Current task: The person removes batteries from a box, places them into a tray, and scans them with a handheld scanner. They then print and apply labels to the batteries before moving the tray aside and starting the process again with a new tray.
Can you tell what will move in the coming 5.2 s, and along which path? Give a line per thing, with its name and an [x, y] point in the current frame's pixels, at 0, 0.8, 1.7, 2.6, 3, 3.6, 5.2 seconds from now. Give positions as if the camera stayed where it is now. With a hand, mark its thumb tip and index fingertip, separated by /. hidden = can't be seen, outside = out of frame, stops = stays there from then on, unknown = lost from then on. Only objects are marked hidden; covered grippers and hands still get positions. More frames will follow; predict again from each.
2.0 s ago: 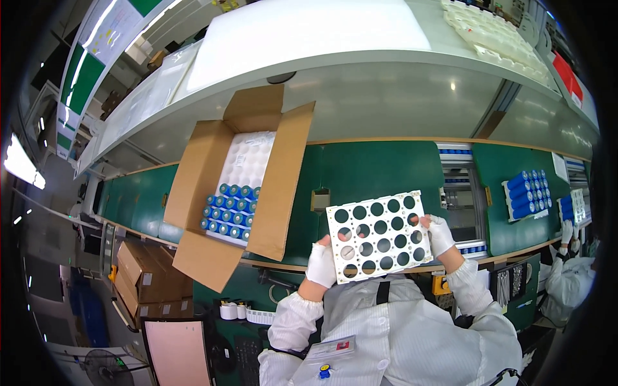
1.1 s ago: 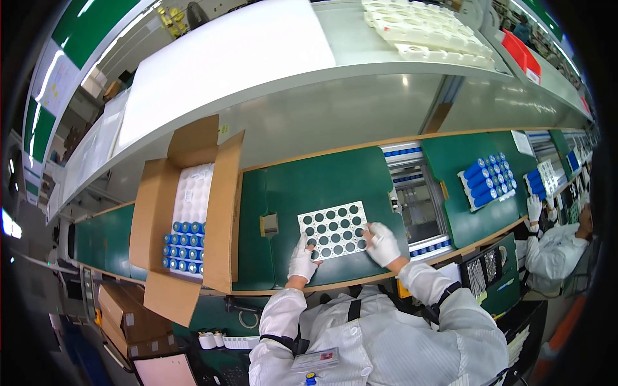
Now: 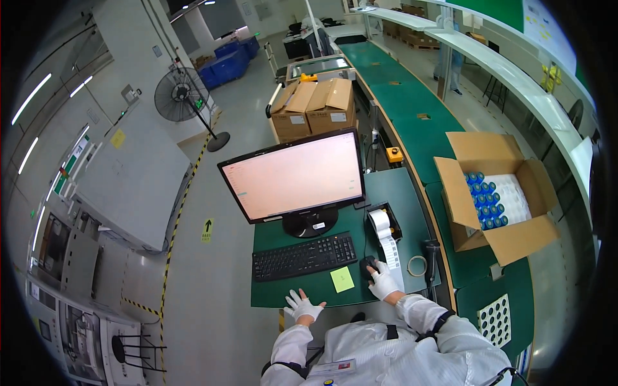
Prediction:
black handheld barcode scanner: [431, 259] [431, 259] [430, 252] [410, 277] [425, 264] [436, 255] [487, 373]
right hand: [372, 283]/[370, 269] [370, 282]/[365, 269] [424, 267]/[436, 253] [411, 289]/[414, 281] [422, 275]/[433, 262] [432, 266]/[442, 255] [476, 371]/[483, 375]

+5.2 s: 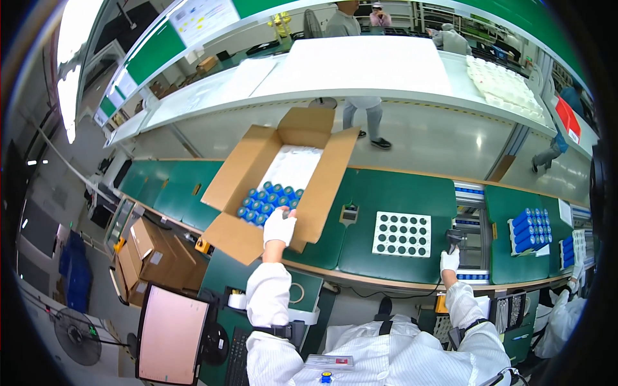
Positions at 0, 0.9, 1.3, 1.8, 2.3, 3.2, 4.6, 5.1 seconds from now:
black handheld barcode scanner: [454, 241] [439, 235] [443, 228] stops
blue cylindrical battery: hidden hidden hidden [297, 196] [356, 215] [381, 209] stops
blue cylindrical battery: hidden hidden hidden hidden hidden hidden [291, 209] [281, 200]
left hand: [295, 215]/[286, 213] [300, 209]/[290, 212] [301, 203]/[298, 199] [302, 200]/[294, 192] [354, 232]/[343, 207] [294, 214]/[292, 212] [299, 213]/[289, 204] [264, 204]/[264, 202]
right hand: [445, 251]/[455, 243] [424, 244]/[440, 237] [436, 232]/[448, 227] [410, 233]/[413, 223] [377, 197]/[357, 202] [372, 212]/[384, 203] stops

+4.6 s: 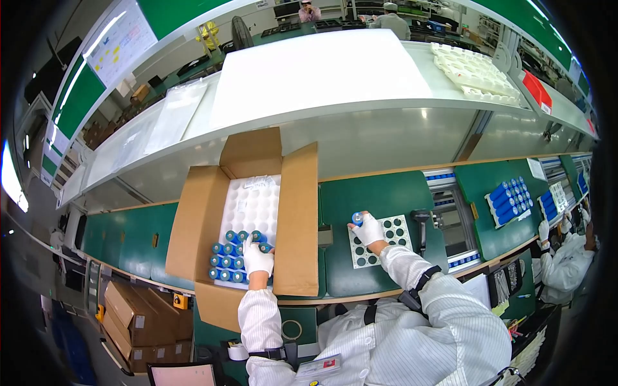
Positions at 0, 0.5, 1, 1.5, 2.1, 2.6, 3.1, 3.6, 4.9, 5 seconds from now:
blue cylindrical battery: [264, 247] [253, 247] [322, 244] [384, 227] [380, 218] [378, 217] [381, 217] stops
blue cylindrical battery: hidden hidden hidden hidden hidden [258, 263] [293, 249] [373, 239] [402, 215] [401, 214]
left hand: [273, 249]/[260, 241] [235, 257]/[234, 251] [295, 256]/[308, 244] [301, 263]/[296, 245] [266, 264]/[260, 258] [264, 264]/[248, 256] [263, 258]/[277, 249] [346, 248]/[355, 241] [258, 277]/[252, 272] [258, 278]/[251, 270]
right hand: [349, 225]/[361, 215] [349, 226]/[362, 213] [333, 249]/[333, 227] [377, 229]/[385, 222] [374, 225]/[381, 213] [374, 225]/[381, 214] [368, 232]/[377, 204] [375, 242]/[378, 223] [394, 220]/[402, 210] [393, 221]/[402, 211]

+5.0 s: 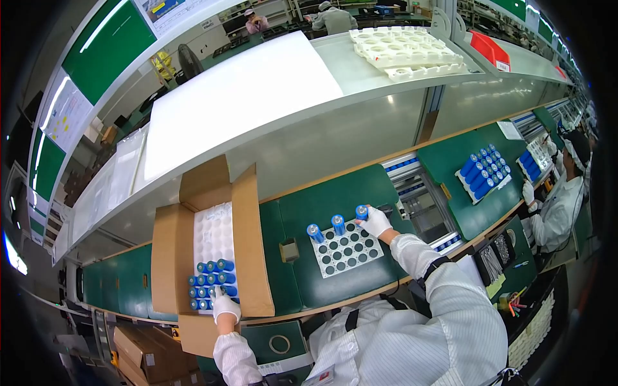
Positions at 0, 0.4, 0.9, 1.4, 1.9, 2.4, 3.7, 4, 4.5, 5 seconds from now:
blue cylindrical battery: [227, 290] [215, 292] [277, 269] [328, 244] [325, 241] [324, 240] hidden [319, 243] stops
blue cylindrical battery: hidden hidden hidden hidden hidden [227, 259] [331, 242] [352, 236] [347, 231] [343, 232]
blue cylindrical battery: hidden hidden hidden hidden hidden hidden hidden hidden [227, 274] [210, 278]
left hand: [235, 303]/[228, 296] [205, 299]/[200, 294] [243, 276]/[248, 270] [236, 293]/[219, 279] [235, 267]/[220, 258] [233, 264]/[221, 258] [222, 265]/[214, 261] [234, 281]/[220, 273] [234, 278]/[222, 274] [200, 280]/[195, 280]
right hand: [356, 221]/[363, 210] [343, 238]/[346, 214] [281, 279]/[279, 256] [324, 248]/[334, 235] [319, 248]/[329, 236] [318, 247]/[328, 238] [330, 250]/[334, 232] [347, 241]/[354, 228] [341, 238]/[350, 229] [337, 238]/[348, 231]

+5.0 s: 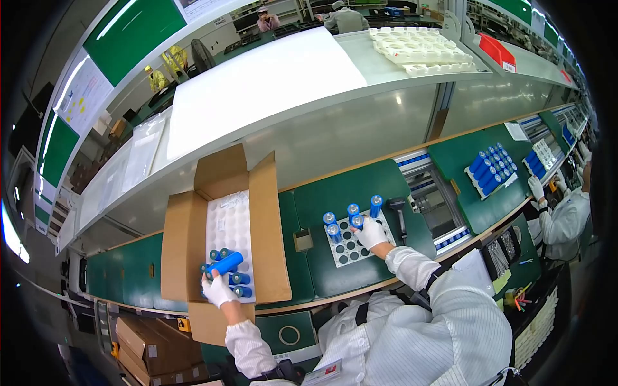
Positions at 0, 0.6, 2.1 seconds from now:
blue cylindrical battery: [224, 264] [312, 239] [381, 216]
left hand: [213, 266]/[208, 267] [277, 246]/[293, 238] [211, 272]/[204, 274]
right hand: [352, 229]/[362, 222] [321, 254]/[319, 222] [373, 222]/[383, 214]

